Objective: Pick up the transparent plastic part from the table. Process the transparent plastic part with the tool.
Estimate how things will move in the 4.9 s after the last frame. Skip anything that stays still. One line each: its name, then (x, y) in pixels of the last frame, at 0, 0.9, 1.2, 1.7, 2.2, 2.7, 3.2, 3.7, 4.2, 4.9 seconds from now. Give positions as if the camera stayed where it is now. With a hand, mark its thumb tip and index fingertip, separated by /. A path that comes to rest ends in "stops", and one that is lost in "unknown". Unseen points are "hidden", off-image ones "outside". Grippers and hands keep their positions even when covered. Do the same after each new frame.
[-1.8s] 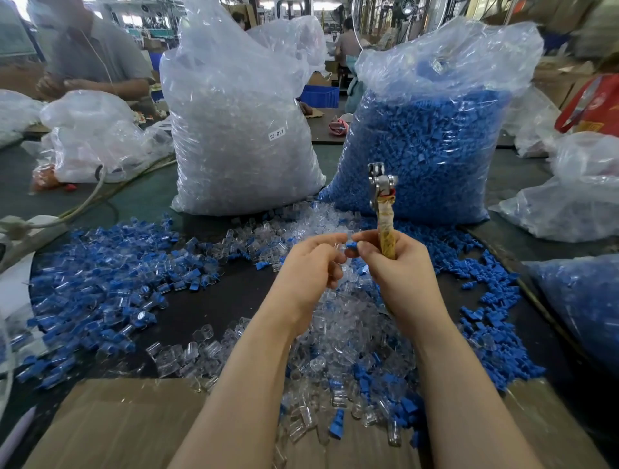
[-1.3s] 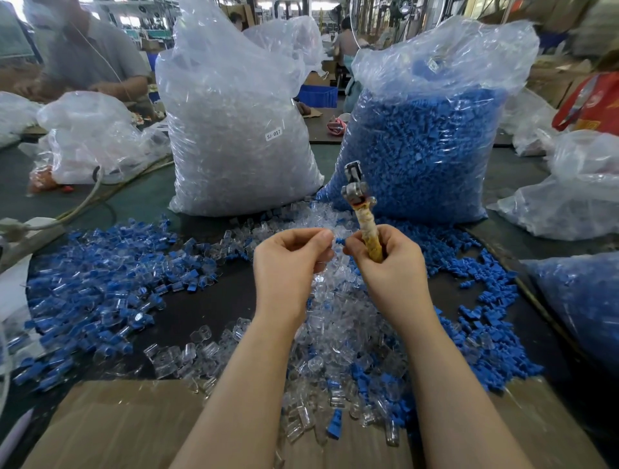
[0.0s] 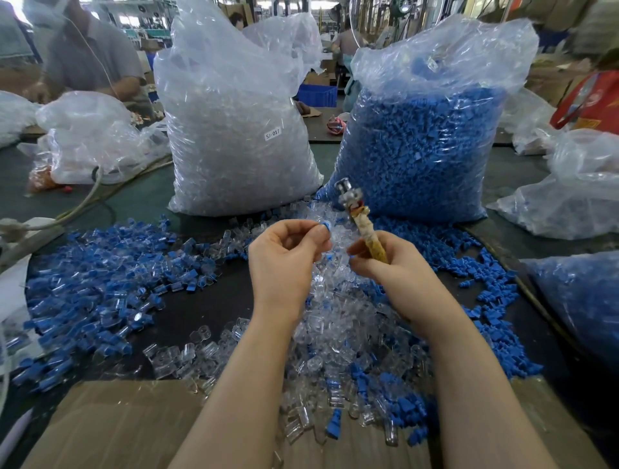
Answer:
metal pliers with taped yellow handle: (359, 214) (336, 240) (338, 239) (390, 251) (386, 259) (389, 227) (388, 212) (386, 207) (376, 208) (359, 210)
clear plastic cap with blue insert: (325, 225) (309, 219) (281, 215) hidden hidden hidden hidden hidden hidden hidden
clear plastic cap with blue insert: hidden hidden hidden hidden hidden (310, 281) (320, 250) (326, 243) (344, 244) (339, 235)
left hand: (322, 228)/(320, 228) (304, 224)/(305, 221) (279, 223)/(279, 220) (156, 267)/(158, 255) (296, 265)/(297, 255) (316, 283)/(316, 278) (320, 250)/(312, 249) (330, 240)/(320, 239) (342, 246)/(334, 242) (339, 239)/(334, 236)
right hand: (346, 260)/(346, 254) (352, 285)/(345, 282) (348, 279)/(349, 271) (408, 285)/(414, 289) (400, 287)/(407, 285) (383, 257)/(387, 259) (366, 245)/(372, 252) (356, 237)/(361, 239) (350, 239)/(356, 243) (346, 241)/(343, 243)

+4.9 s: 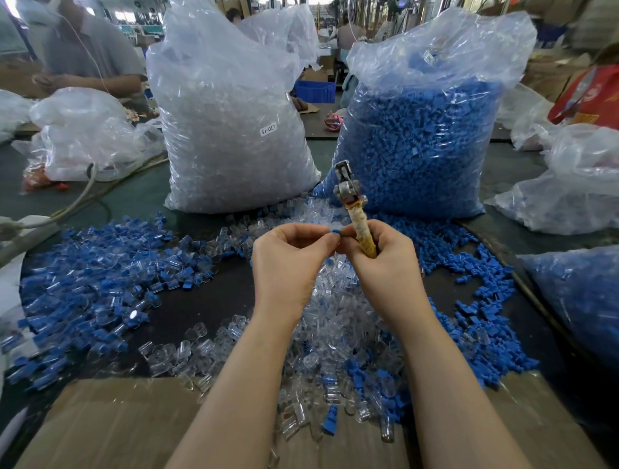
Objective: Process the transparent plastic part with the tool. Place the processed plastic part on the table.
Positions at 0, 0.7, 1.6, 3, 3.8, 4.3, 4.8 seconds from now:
metal pliers with taped yellow handle: (354, 206) (343, 243) (339, 243) (376, 258) (389, 225) (378, 211) (369, 208)
clear plastic cap with blue insert: (335, 231) (312, 223) (313, 221) hidden hidden hidden hidden
clear plastic cap with blue insert: hidden hidden hidden (318, 280) (322, 236) (321, 236) (337, 243)
left hand: (334, 235)/(329, 232) (306, 229)/(308, 226) (307, 228)/(309, 224) (329, 283)/(320, 275) (325, 233)/(322, 239) (324, 229)/(316, 254) (329, 242)/(338, 250)
right hand: (341, 237)/(338, 239) (341, 281)/(348, 271) (353, 282)/(346, 279) (393, 286)/(398, 282) (381, 249)/(390, 261) (358, 237)/(356, 240) (349, 234)/(351, 239)

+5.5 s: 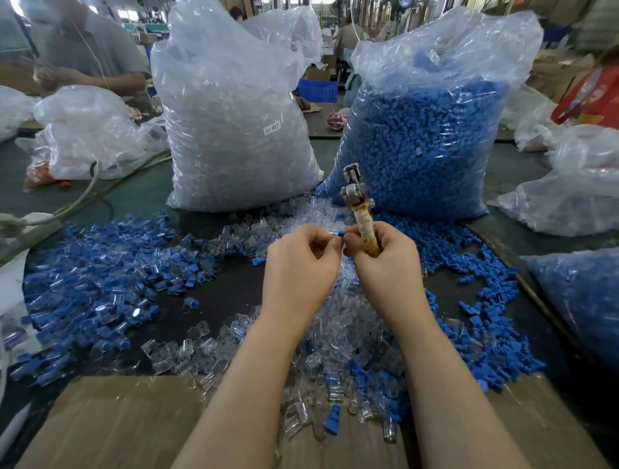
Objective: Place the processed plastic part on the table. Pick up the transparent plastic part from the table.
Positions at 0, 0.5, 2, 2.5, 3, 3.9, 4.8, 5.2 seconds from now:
metal pliers with taped yellow handle: (361, 209) (360, 206) (345, 242) (387, 235) (390, 245) (380, 262) (388, 226) (393, 217)
clear plastic cap with blue insert: (339, 235) (338, 233) (310, 219) hidden hidden hidden hidden hidden
clear plastic cap with blue insert: hidden hidden hidden hidden hidden (290, 273) (290, 269) (305, 255)
left hand: (337, 237)/(338, 246) (335, 237)/(337, 246) (305, 223)/(314, 231) (156, 264)/(159, 249) (172, 242)/(174, 236) (294, 275)/(285, 277) (297, 271)/(294, 265) (312, 256)/(298, 258)
right hand: (347, 233)/(345, 240) (347, 230)/(345, 242) (351, 277)/(349, 272) (389, 263)/(396, 267) (396, 273)/(404, 274) (398, 290)/(402, 285) (379, 252)/(379, 255) (375, 245)/(378, 244)

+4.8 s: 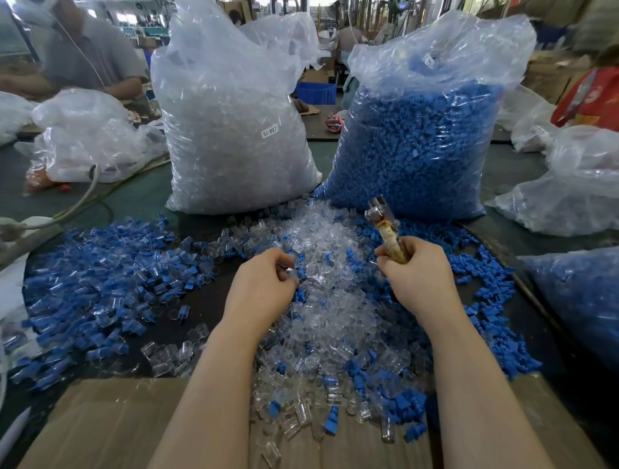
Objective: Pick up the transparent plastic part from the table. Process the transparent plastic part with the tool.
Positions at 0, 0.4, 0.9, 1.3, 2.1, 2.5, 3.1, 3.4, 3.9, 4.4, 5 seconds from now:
metal pliers with taped yellow handle: (386, 227) (391, 218) (377, 217) (372, 215) (358, 219) (356, 240) (353, 243) (352, 245) (352, 245) (374, 235) (384, 254)
clear plastic cap with blue insert: (289, 271) (304, 257) (334, 241) (340, 237) (340, 237) (324, 221) (328, 223) (328, 224) (327, 223) (228, 224) hidden
left hand: (296, 273)/(293, 267) (310, 257)/(297, 259) (333, 241)/(328, 240) (337, 239)/(335, 236) (338, 234)/(337, 234) (320, 225)/(321, 222) (324, 225)/(324, 221) (324, 225)/(324, 221) (323, 226)/(323, 221) (231, 228)/(231, 229) (168, 239)/(171, 231)
right hand: (377, 253)/(378, 256) (374, 246)/(376, 245) (355, 241)/(360, 244) (351, 234)/(360, 246) (347, 241)/(345, 245) (347, 269)/(347, 262) (353, 279)/(347, 267) (352, 281)/(347, 267) (356, 281)/(349, 275) (366, 251)/(373, 252) (386, 277)/(396, 281)

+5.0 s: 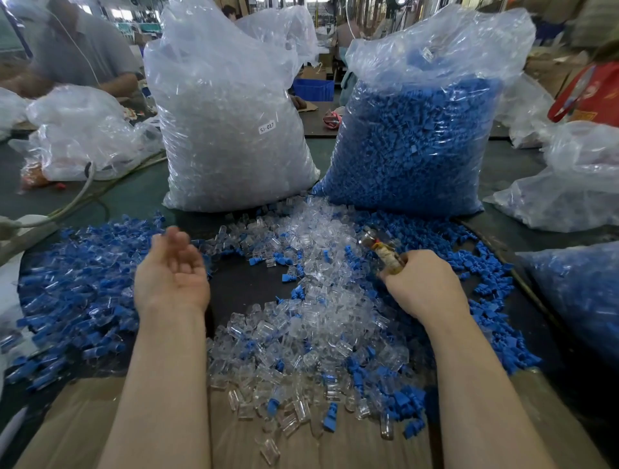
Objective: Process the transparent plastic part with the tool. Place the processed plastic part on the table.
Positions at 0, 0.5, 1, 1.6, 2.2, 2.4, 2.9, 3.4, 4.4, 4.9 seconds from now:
metal pliers with taped yellow handle: (382, 250) (376, 261) (379, 246) (375, 222) (363, 227) (360, 228) (366, 218) (362, 219) (355, 238) (349, 241)
clear plastic cap with blue insert: hidden hidden (315, 261) (329, 242) (342, 245) (344, 245) (334, 236) (342, 241) (324, 224) (323, 222)
left hand: (164, 236)/(167, 228) (316, 271)/(328, 249) (325, 263)/(312, 258) (334, 243)/(324, 241) (343, 245)/(336, 241) (343, 249)/(342, 241) (333, 240)/(330, 236) (338, 244)/(343, 234) (321, 228)/(321, 226) (317, 228)/(319, 225)
right hand: (384, 273)/(394, 278) (392, 282)/(392, 278) (381, 265)/(390, 268) (358, 248)/(365, 250) (354, 250)/(359, 251) (350, 251)/(354, 251) (347, 239)/(357, 250) (346, 242)/(356, 256) (347, 262)/(350, 260) (347, 267)/(343, 262)

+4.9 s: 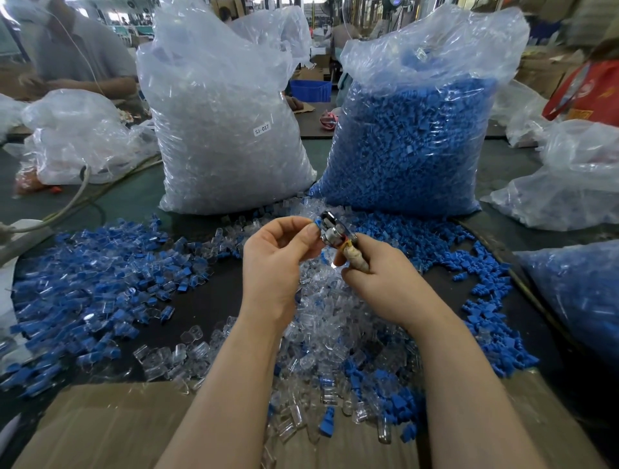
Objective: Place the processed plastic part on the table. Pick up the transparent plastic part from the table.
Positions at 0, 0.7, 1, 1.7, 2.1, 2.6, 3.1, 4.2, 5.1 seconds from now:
metal pliers with taped yellow handle: (345, 243) (355, 238) (387, 243) (376, 263) (378, 261) (377, 240) (364, 228) (359, 222) (359, 217)
clear plastic cap with blue insert: (318, 224) (250, 216) hidden hidden hidden hidden hidden hidden hidden
clear plastic cap with blue insert: hidden hidden hidden hidden hidden (325, 250) (330, 242) (322, 235) (335, 230)
left hand: (313, 230)/(314, 227) (250, 224)/(251, 221) (156, 253)/(160, 244) (290, 254)/(290, 246) (336, 272)/(332, 254) (327, 252)/(329, 245) (330, 246)/(326, 236) (320, 232)/(322, 232) (333, 237)/(334, 229)
right hand: (344, 269)/(339, 264) (356, 256)/(361, 259) (390, 253)/(396, 257) (385, 279)/(393, 281) (387, 273)/(394, 277) (380, 249)/(387, 256) (348, 242)/(355, 244) (340, 236)/(348, 242) (340, 232)/(347, 237)

